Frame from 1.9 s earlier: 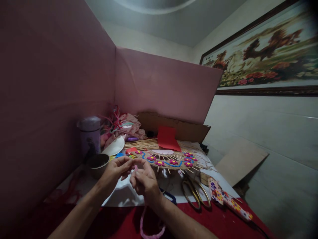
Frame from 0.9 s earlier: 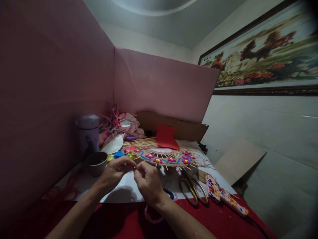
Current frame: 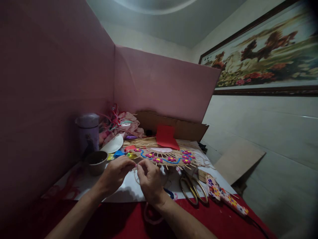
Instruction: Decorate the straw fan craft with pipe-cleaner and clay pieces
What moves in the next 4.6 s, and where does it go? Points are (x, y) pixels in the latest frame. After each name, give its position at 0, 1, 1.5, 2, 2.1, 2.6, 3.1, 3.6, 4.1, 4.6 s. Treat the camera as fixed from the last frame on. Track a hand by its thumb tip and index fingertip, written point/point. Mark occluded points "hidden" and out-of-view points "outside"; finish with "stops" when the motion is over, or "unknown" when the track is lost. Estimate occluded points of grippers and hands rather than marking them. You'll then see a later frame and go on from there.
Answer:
left hand: (134, 166)/(136, 168) (135, 163)/(137, 162) (135, 165)/(133, 164) (133, 165)/(138, 166) (132, 166)/(138, 168) (136, 163)/(133, 166) (135, 165)/(138, 165) (134, 163)/(131, 164) (133, 162)/(135, 159) (135, 164)/(133, 167)

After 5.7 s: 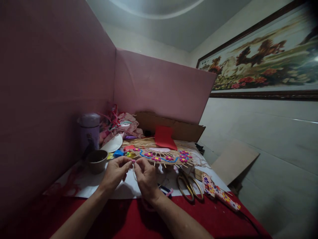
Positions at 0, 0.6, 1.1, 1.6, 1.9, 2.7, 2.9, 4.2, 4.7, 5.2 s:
left hand: (136, 161)/(134, 163) (135, 164)/(135, 167) (137, 163)/(135, 166) (137, 163)/(136, 167) (136, 162)/(133, 166) (135, 164)/(133, 168) (135, 163)/(130, 169) (135, 160)/(130, 169) (135, 163)/(127, 171) (136, 164)/(127, 174)
right hand: (135, 163)/(134, 167) (135, 166)/(133, 169) (137, 165)/(135, 170) (137, 165)/(134, 170) (135, 163)/(135, 171) (133, 165)/(135, 172) (133, 165)/(133, 171) (135, 168)/(134, 170) (130, 171)/(129, 166) (135, 170)/(133, 172)

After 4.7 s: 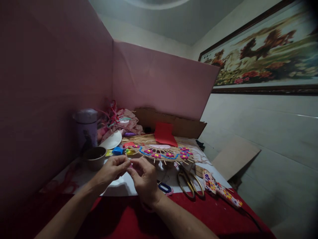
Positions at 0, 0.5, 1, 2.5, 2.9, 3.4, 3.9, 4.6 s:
left hand: (133, 160)/(125, 169) (134, 162)/(126, 171) (134, 158)/(129, 167) (130, 159)/(129, 162) (132, 163)/(129, 166) (133, 159)/(130, 162) (132, 163)/(131, 162) (132, 165)/(128, 155)
right hand: (128, 169)/(128, 164) (134, 168)/(131, 170) (135, 163)/(133, 163) (132, 167)/(130, 168) (135, 165)/(132, 167) (133, 171)/(129, 171) (130, 173)/(127, 174) (133, 165)/(132, 169)

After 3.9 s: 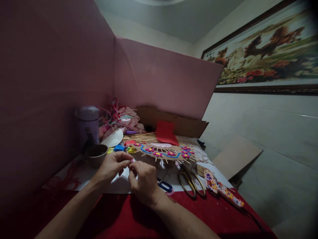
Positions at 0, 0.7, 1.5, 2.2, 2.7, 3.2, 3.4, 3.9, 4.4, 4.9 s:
left hand: (133, 161)/(132, 160) (134, 163)/(130, 153) (135, 160)/(134, 161) (124, 157)/(127, 158) (137, 168)/(134, 170) (132, 155)/(129, 158) (132, 155)/(128, 158) (135, 157)/(129, 157) stops
right hand: (132, 171)/(129, 172) (135, 163)/(133, 167) (134, 167)/(131, 168) (132, 168)/(130, 168) (139, 158)/(137, 164) (131, 165)/(129, 166) (129, 168)/(126, 170) (128, 173)/(126, 175) (128, 172)/(126, 173) (130, 174)/(128, 175)

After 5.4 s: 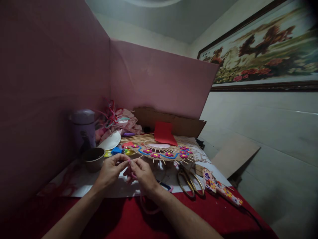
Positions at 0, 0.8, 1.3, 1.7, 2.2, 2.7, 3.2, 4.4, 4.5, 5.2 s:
pink pipe cleaner: (131, 163) (131, 161) (131, 163) (129, 163) (127, 164) (124, 167) (128, 171) (123, 163) (124, 163) (126, 163)
left hand: (132, 161)/(130, 161) (133, 162)/(132, 163) (134, 164)/(131, 165) (132, 161)/(129, 165) (128, 159)/(125, 164) (127, 161)/(125, 165) (128, 175)/(125, 178) (126, 160)/(121, 163) stops
right hand: (130, 160)/(128, 166) (131, 161)/(133, 169) (131, 161)/(133, 168) (130, 162)/(131, 167) (129, 164)/(130, 168) (124, 176)/(122, 177) (130, 169)/(130, 171) (127, 167)/(128, 169) (126, 167)/(128, 169) (128, 165)/(131, 169)

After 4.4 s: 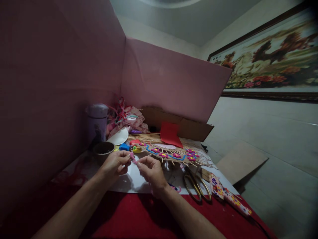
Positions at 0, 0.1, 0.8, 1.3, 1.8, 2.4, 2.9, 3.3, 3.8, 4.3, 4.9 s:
pink pipe cleaner: (134, 159) (134, 159) (136, 159) (137, 162) (138, 161) (140, 161) (138, 162) (137, 161) (139, 160) (138, 162) (140, 160)
left hand: (136, 156)/(132, 159) (137, 156)/(132, 159) (138, 157)/(132, 160) (138, 164)/(135, 169) (141, 159)/(134, 163) (141, 160)/(139, 161) (140, 162)/(139, 159) (139, 162)/(136, 160) (142, 159)/(138, 161) (141, 161)/(134, 165) (140, 156)/(139, 159)
right hand: (137, 163)/(137, 164) (137, 162)/(138, 165) (138, 161)/(140, 165) (138, 163)/(138, 167) (138, 163)/(137, 169) (139, 165)/(139, 171) (140, 167)/(139, 171) (142, 162)/(140, 167) (141, 162)/(141, 168) (141, 164)/(139, 168) (144, 164)/(140, 164)

